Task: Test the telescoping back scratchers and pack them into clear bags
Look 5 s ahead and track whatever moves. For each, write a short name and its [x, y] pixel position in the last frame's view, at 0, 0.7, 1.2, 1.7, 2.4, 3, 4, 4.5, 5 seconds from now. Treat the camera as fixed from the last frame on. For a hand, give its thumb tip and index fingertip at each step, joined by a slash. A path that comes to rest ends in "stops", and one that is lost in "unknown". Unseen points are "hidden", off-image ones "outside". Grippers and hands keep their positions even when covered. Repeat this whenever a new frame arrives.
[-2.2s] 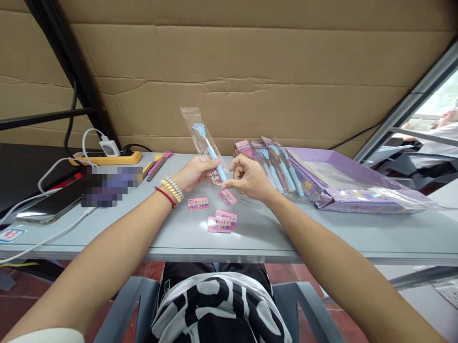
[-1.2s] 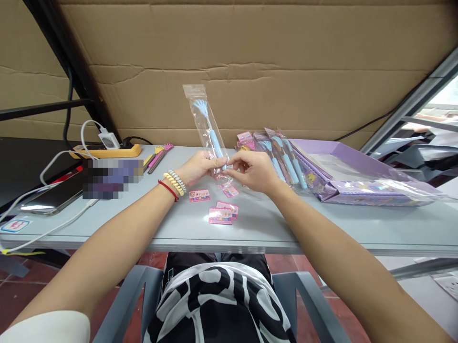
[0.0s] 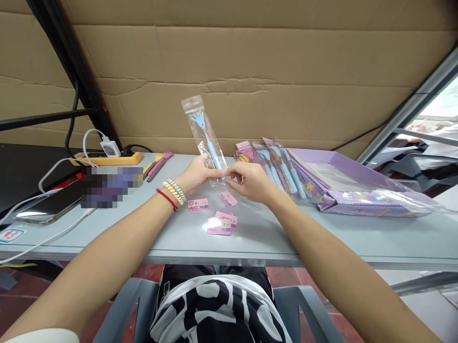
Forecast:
light blue back scratcher: [208, 144] [211, 146] [212, 145] [211, 142] [196, 144] [216, 145] [219, 144] [228, 148] [229, 147]
clear plastic bag: [205, 137] [207, 138] [209, 138] [207, 133] [193, 143] [213, 133] [216, 129] [230, 137] [231, 136]
left hand: [231, 173]/[224, 165] [231, 172]/[228, 163] [231, 165]/[229, 167] [231, 165]/[229, 166] [218, 155]/[214, 159] [232, 173]/[227, 174] [230, 178]/[230, 170] [231, 177]/[231, 176] [232, 175]/[225, 182]
right hand: [227, 180]/[227, 179] [224, 185]/[228, 174] [224, 185]/[230, 170] [225, 182]/[231, 169] [228, 190]/[221, 177] [224, 184]/[224, 187] [221, 185]/[233, 169] [220, 184]/[242, 180] [221, 182]/[236, 185]

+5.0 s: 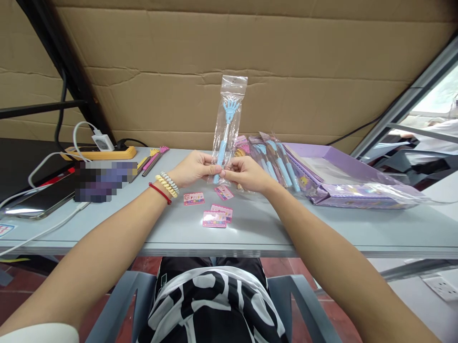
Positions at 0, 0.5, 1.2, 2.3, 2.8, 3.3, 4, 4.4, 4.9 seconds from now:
light blue back scratcher: [225, 140] [226, 140] [227, 143] [227, 138] [226, 142] [221, 142] [214, 134] [215, 136] [213, 129]
clear plastic bag: [227, 129] [228, 129] [225, 134] [228, 126] [227, 132] [221, 131] [218, 122] [220, 124] [216, 114]
left hand: [228, 169]/[220, 175] [228, 170]/[222, 173] [229, 167]/[223, 169] [228, 174]/[227, 168] [229, 178]/[228, 175] [227, 173]/[223, 173] [206, 166]/[201, 169] [207, 167]/[202, 169] [204, 161]/[201, 162]
right hand: [217, 175]/[232, 178] [217, 175]/[232, 178] [217, 174]/[232, 177] [220, 170]/[231, 180] [220, 176]/[235, 183] [221, 171]/[232, 180] [222, 202]/[232, 195] [225, 202]/[233, 192] [202, 197]/[202, 187]

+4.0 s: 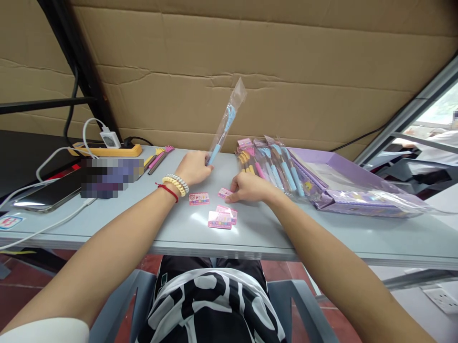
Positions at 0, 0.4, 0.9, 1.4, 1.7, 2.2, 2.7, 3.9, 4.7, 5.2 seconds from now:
light blue back scratcher: [221, 136] [222, 138] [219, 131] [220, 132] [221, 134] [224, 134] [225, 135] [222, 170] [224, 173] [224, 174]
clear plastic bag: [225, 125] [227, 127] [224, 116] [226, 117] [228, 118] [230, 120] [231, 122] [226, 167] [228, 170] [228, 171]
pink label card: [199, 198] [199, 198] [199, 199] [202, 204] [203, 204] [206, 205] [208, 202] [259, 149] [268, 148] [269, 150]
left hand: [211, 167]/[206, 170] [212, 168]/[207, 170] [210, 162]/[206, 163] [210, 162]/[207, 163] [210, 164]/[207, 164] [212, 164]/[208, 165] [212, 165]/[209, 165] [212, 188]/[203, 185] [207, 189]/[207, 189] [206, 190]/[205, 190]
right hand: [226, 203]/[235, 197] [229, 203]/[237, 194] [207, 198]/[207, 188] [209, 208]/[207, 198] [211, 207]/[211, 199] [208, 211]/[210, 200] [207, 210]/[212, 197] [254, 154]/[257, 156] [265, 152]/[266, 154] [260, 153]/[263, 156]

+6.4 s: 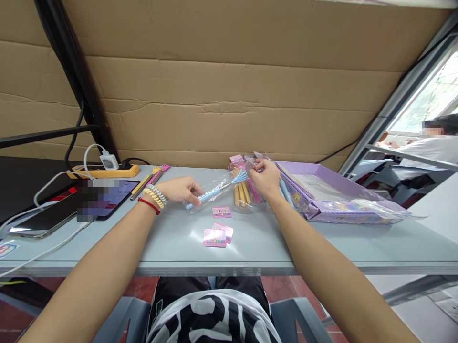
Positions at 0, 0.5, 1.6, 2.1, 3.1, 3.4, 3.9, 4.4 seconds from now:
left hand: [200, 206]/[200, 206] [200, 205]/[199, 206] [197, 200]/[196, 200] [197, 199]/[194, 200] [197, 201]/[195, 202] [197, 201]/[193, 202] [199, 203]/[191, 202] [201, 201]/[196, 202]
right hand: [251, 168]/[255, 172] [256, 168]/[261, 170] [248, 166]/[253, 163] [252, 165]/[249, 164] [242, 173]/[246, 167] [244, 168]/[244, 170] [244, 166]/[247, 170] [261, 152]/[249, 158]

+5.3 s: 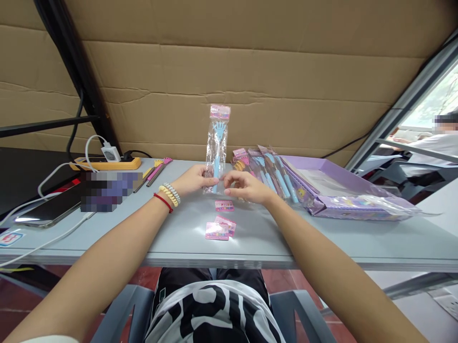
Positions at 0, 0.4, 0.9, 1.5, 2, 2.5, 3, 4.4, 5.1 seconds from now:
light blue back scratcher: [218, 156] [220, 154] [220, 159] [224, 159] [223, 159] [226, 154] [257, 162] [261, 172] [261, 172]
clear plastic bag: [218, 149] [219, 146] [218, 152] [222, 151] [221, 151] [224, 146] [255, 159] [259, 169] [259, 169]
pink label card: [220, 112] [219, 109] [209, 122] [216, 120] [210, 119] [212, 113] [244, 141] hidden hidden
left hand: [223, 182]/[215, 182] [228, 180]/[219, 183] [233, 183]/[229, 186] [232, 189]/[231, 189] [230, 192]/[231, 189] [229, 187]/[232, 177] [229, 190]/[228, 183] [215, 196]/[214, 195] [207, 188]/[204, 185]
right hand: [223, 193]/[226, 189] [217, 194]/[224, 195] [217, 191]/[235, 194] [220, 192]/[233, 195] [222, 193]/[236, 194] [233, 185]/[243, 189] [257, 171]/[260, 180] [227, 198]/[229, 198] [228, 198]/[229, 199]

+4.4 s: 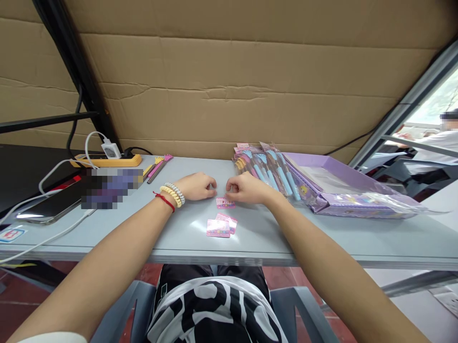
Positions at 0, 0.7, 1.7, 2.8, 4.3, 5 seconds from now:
pink back scratcher with metal shaft: [160, 168] [160, 168] [160, 168] [161, 164] [172, 167] [220, 166]
left hand: [216, 193]/[216, 192] [208, 185]/[205, 182] [187, 176]/[176, 172] [184, 174]/[173, 171] [182, 170]/[177, 175] [212, 177]/[205, 186]
right hand: [228, 195]/[230, 195] [229, 195]/[230, 196] [229, 196]/[231, 198] [228, 198]/[230, 198] [227, 200]/[229, 199] [226, 194]/[222, 161]

